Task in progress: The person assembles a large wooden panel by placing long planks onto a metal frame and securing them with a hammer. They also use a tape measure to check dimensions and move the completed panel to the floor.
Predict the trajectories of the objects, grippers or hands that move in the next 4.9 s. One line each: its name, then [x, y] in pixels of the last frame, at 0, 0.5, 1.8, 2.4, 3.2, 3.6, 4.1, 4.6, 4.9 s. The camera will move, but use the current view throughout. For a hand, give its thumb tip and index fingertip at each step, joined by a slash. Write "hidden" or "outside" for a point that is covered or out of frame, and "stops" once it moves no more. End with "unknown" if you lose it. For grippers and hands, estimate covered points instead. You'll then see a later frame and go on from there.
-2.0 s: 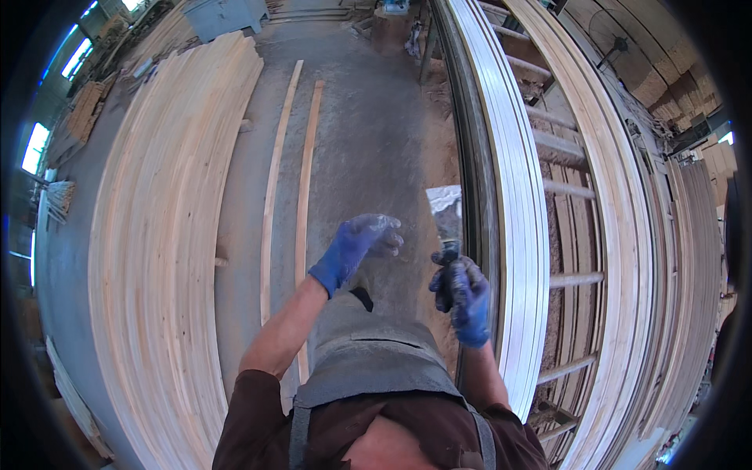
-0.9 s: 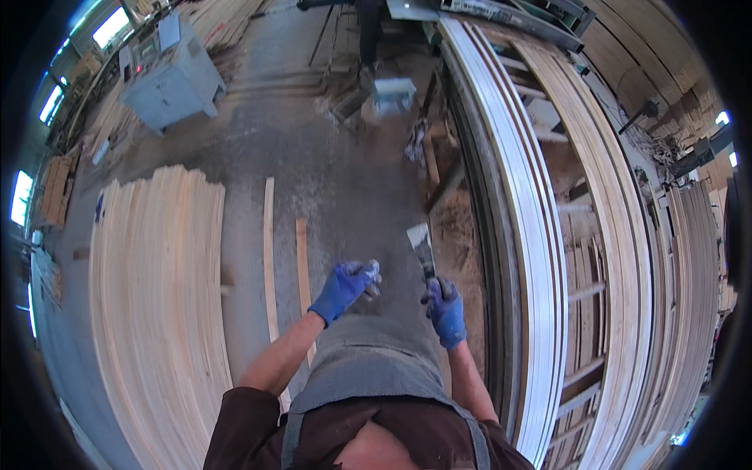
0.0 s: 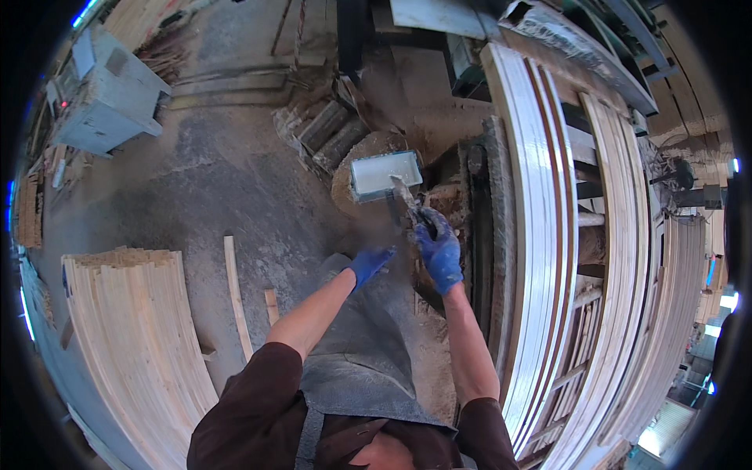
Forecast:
metal putty knife with dark handle: [410, 202] [404, 208] [365, 147] hidden hidden hidden hidden hidden hidden
bundle of long glued wooden strips: [543, 223] [543, 223] [543, 223] [543, 223] [543, 223] [543, 223] [543, 223] outside outside
left hand: [394, 250]/[393, 250] [398, 239]/[400, 243] [359, 155]/[351, 156] [344, 136]/[353, 137] outside outside outside outside outside
right hand: [422, 227]/[423, 214] [405, 225]/[405, 218] [390, 322]/[391, 322] [367, 382]/[369, 380] outside outside outside outside outside

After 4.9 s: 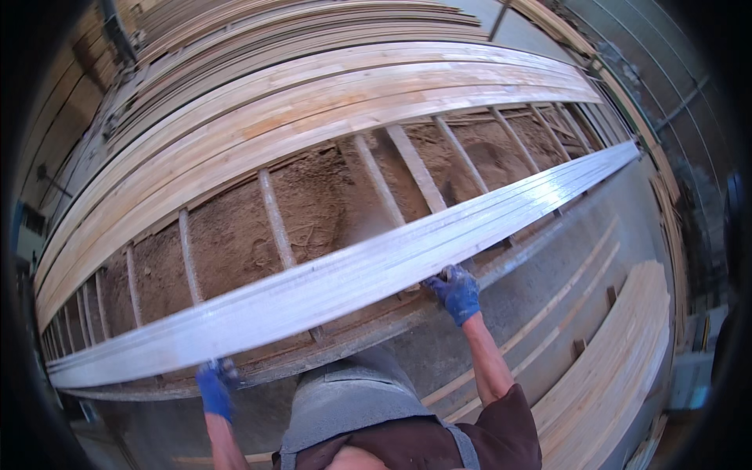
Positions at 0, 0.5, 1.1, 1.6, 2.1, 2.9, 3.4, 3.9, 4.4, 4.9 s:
bundle of long glued wooden strips: [347, 280] [338, 224] [311, 236] [293, 208] [312, 251] [305, 243] [276, 255] [293, 254] [363, 219] [398, 216]
long wooden strip: hidden [350, 268] [331, 278] [309, 242] [328, 280] [357, 324] [335, 325] [350, 328] [362, 321] [391, 277]
left hand: [211, 355]/[217, 353] [194, 331]/[215, 321] [193, 315]/[199, 301] [185, 278]/[194, 266] [192, 325]/[198, 309] [215, 354]/[223, 346] [216, 345]/[226, 335] [218, 352]/[228, 347] [225, 358]/[217, 353] [201, 339]/[202, 337]
right hand: [427, 280]/[442, 278] [472, 237]/[467, 239] [494, 209]/[478, 210] [476, 169]/[464, 168] [494, 194]/[485, 196] [310, 196]/[300, 164] [312, 210]/[307, 177] [349, 241]/[343, 221] [425, 240]/[427, 232] [477, 222]/[473, 224]

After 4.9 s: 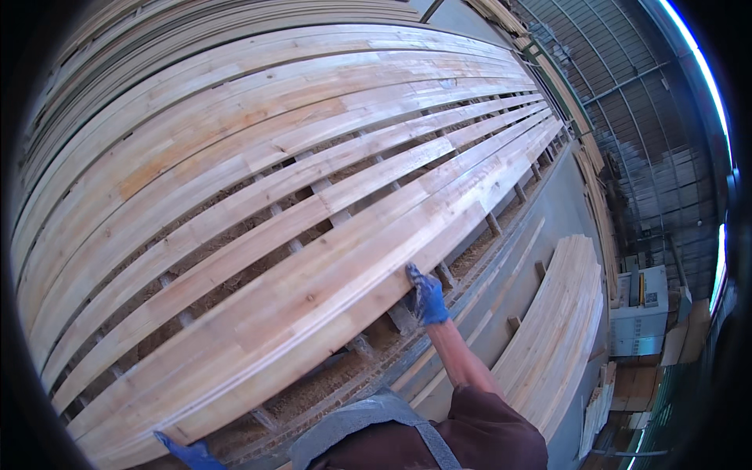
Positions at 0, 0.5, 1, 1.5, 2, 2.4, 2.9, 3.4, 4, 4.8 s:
bundle of long glued wooden strips: [317, 270] [303, 230] [304, 234] [67, 307] [67, 307] [67, 307] [67, 307] [67, 307] [67, 307] hidden
long wooden strip: [323, 344] [293, 303] [298, 294] [324, 334] [89, 320] [89, 320] [89, 320] [89, 320] [89, 320] hidden
left hand: [162, 435]/[159, 426] [144, 405]/[147, 386] [139, 402]/[148, 386] [176, 431]/[182, 423] [215, 413]/[218, 408] outside outside outside unknown
right hand: [412, 267]/[406, 264] [395, 238]/[390, 245] [384, 238]/[381, 250] [407, 273]/[406, 288] [398, 287]/[389, 277] outside unknown

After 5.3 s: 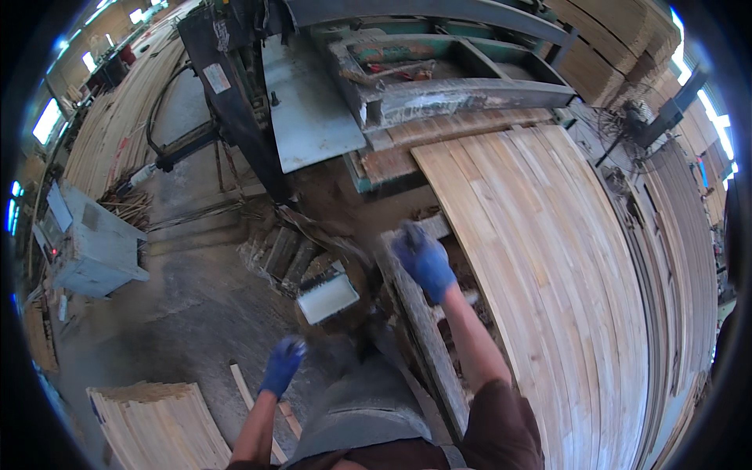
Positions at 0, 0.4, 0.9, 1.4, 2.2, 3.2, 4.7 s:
orange tape measure: hidden [426, 79] [426, 79] [426, 79] [410, 111] [478, 426] [494, 462]
short flat wooden block: [385, 162] [380, 147] [382, 149] [388, 151] stops
left hand: [303, 351]/[302, 348] [274, 438]/[281, 441] [258, 427]/[266, 421] [278, 420]/[289, 415] [258, 283]/[271, 272] [464, 402]/[473, 391] [519, 447]/[520, 445]
right hand: [399, 242]/[408, 227] [371, 150]/[382, 145] [374, 155]/[379, 152] [423, 74]/[434, 75] [415, 116]/[416, 109] [465, 431]/[489, 419] [492, 464]/[502, 458]

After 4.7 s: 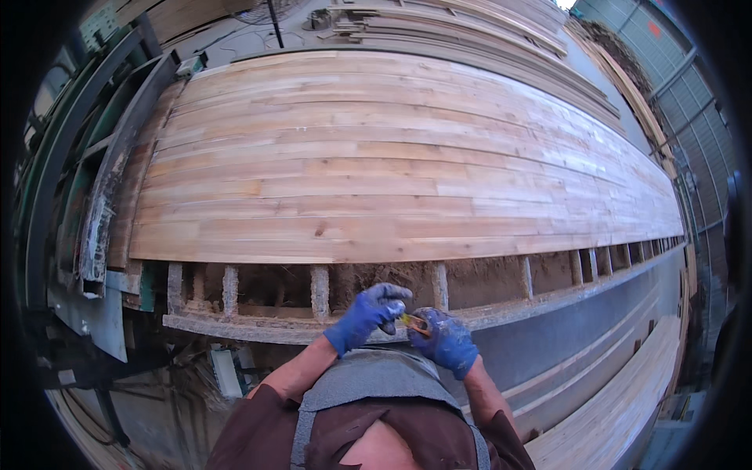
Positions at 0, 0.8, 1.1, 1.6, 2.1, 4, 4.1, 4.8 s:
orange tape measure: [418, 324] [447, 210] [418, 164] [413, 156] [420, 288] [404, 294] stops
left hand: [397, 304]/[405, 295] [373, 262]/[385, 266] [373, 270]/[383, 271] [374, 267]/[382, 268] [367, 267]/[377, 273] [358, 264]/[370, 270] stops
right hand: [414, 332]/[419, 315] [439, 214]/[443, 213] [411, 165]/[417, 170] [410, 168]/[411, 163] [412, 281]/[419, 273] [403, 287]/[406, 281] stops

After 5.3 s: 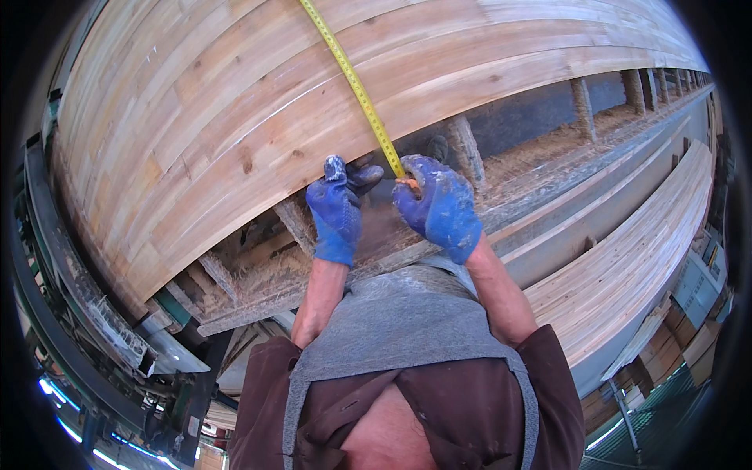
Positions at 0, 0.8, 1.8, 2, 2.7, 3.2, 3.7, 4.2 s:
orange tape measure: [409, 184] [420, 174] [433, 18] [367, 91] [121, 318] [103, 337] stops
short flat wooden block: [154, 321] [154, 321] [154, 321] [154, 321] [154, 321] [154, 321] [159, 343] [167, 387]
left hand: [331, 158]/[356, 157] [354, 153]/[370, 164] [293, 349]/[292, 338] [286, 346]/[285, 335] [311, 363]/[311, 355] [346, 357]/[348, 349] [291, 379]/[294, 375] [153, 430]/[148, 441]
right hand: [402, 186]/[407, 163] [405, 190]/[399, 171] [413, 15]/[432, 5] [347, 75]/[344, 66] [111, 342]/[116, 334] [141, 330]/[134, 323] [174, 318]/[164, 308] [213, 198]/[209, 182]

